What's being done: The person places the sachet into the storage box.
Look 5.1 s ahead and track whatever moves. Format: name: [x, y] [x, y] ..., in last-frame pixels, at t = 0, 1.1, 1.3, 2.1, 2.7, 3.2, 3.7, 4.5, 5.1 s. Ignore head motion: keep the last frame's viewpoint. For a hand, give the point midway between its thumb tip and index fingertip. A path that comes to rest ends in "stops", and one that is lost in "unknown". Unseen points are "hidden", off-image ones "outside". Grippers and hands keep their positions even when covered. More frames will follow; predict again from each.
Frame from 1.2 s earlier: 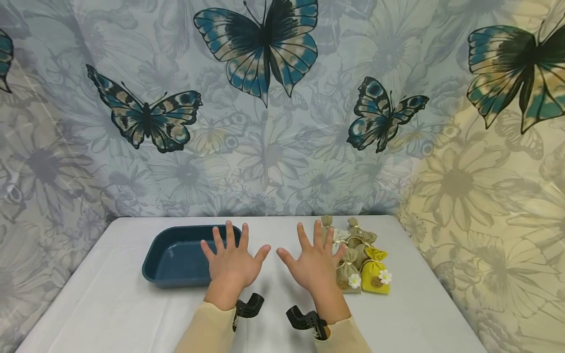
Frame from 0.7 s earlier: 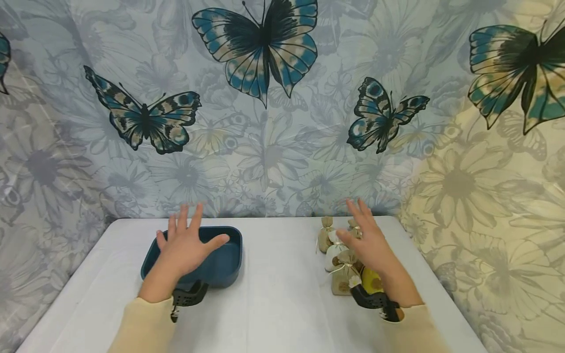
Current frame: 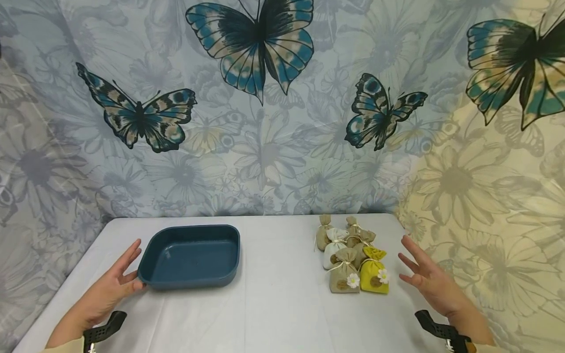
yellow sachet with white flower: [373, 275] [373, 275] [373, 275] [373, 275] [373, 275] [378, 277] [392, 273] [400, 245] [369, 224]
left hand: [149, 257] [154, 266] stops
right hand: [414, 253] [391, 273] [388, 274] [382, 277] [383, 277] [389, 277] [405, 274] [414, 245] [385, 221]

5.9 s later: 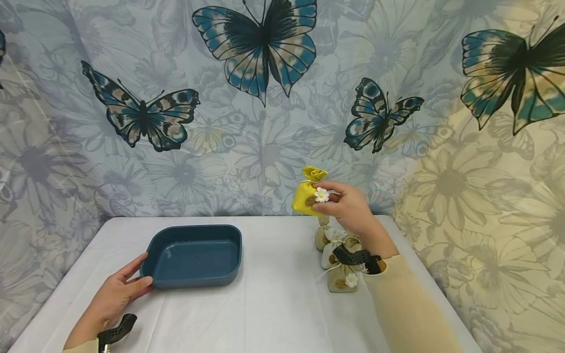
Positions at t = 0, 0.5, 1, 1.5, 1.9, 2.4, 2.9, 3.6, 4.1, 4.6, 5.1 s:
yellow sachet with white flower: [308, 196] [270, 197] [231, 214] [229, 229] [227, 231] [225, 236] [225, 242] stops
right hand: [320, 197] [281, 198] [241, 215] [236, 229] [234, 232] [234, 236] [234, 243] [252, 211] [323, 191] [377, 234] [376, 265]

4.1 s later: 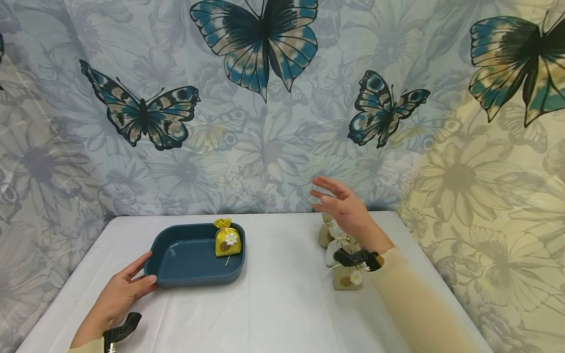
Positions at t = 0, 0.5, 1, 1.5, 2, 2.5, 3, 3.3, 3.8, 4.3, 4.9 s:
beige burlap sachet with white flower: [347, 277] [347, 277] [347, 277] [347, 277] [347, 277] [348, 274] [348, 272] [349, 271] [353, 258] [346, 241] [306, 222]
right hand: [326, 187] [382, 231] [381, 262] [372, 270] [361, 272] [356, 277] [357, 275] [359, 273] [366, 258] [358, 239] [317, 220]

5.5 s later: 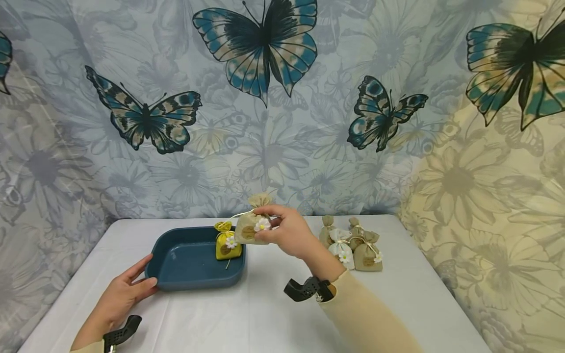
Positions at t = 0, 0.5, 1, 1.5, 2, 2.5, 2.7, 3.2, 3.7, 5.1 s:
beige burlap sachet with white flower: [252, 226] [229, 234] [229, 241] [222, 255] [223, 257] [226, 259] stops
right hand: [261, 225] [237, 233] [235, 240] [228, 255] [228, 259] [230, 262] [232, 263] [262, 244] [353, 233] [377, 250]

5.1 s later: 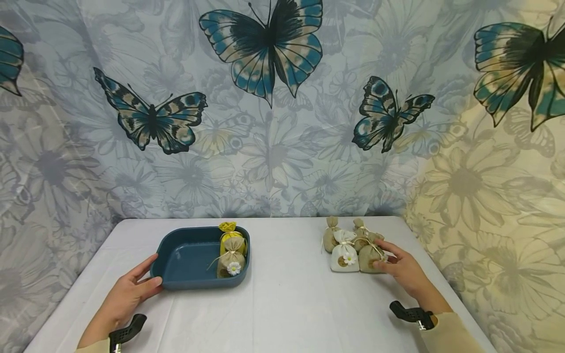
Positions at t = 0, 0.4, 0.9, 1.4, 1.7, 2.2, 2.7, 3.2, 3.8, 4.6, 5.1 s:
beige burlap sachet with white flower: [372, 257] [372, 257] [373, 258] [374, 259] [374, 260] [380, 261] [391, 264] [399, 260] [381, 254] [338, 223] [295, 207]
right hand: [382, 252] [380, 255] [378, 259] [380, 261] [381, 261] [389, 259] [401, 261] [408, 258] [390, 250] [346, 217] [302, 203]

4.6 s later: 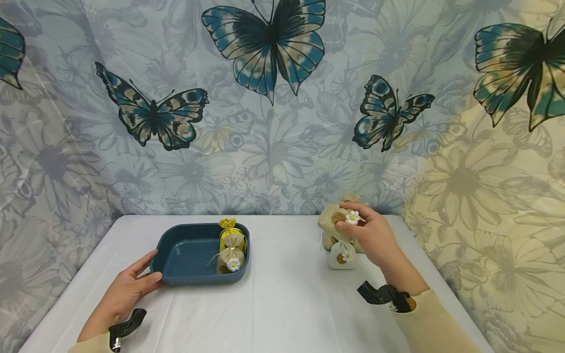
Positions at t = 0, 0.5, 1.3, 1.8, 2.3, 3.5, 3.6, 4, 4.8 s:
beige burlap sachet with white flower: [338, 220] [296, 204] [238, 203] [211, 218] [208, 227] [202, 238] stops
right hand: [346, 215] [303, 200] [243, 201] [216, 216] [212, 226] [207, 236] [207, 237] [206, 237] [212, 240]

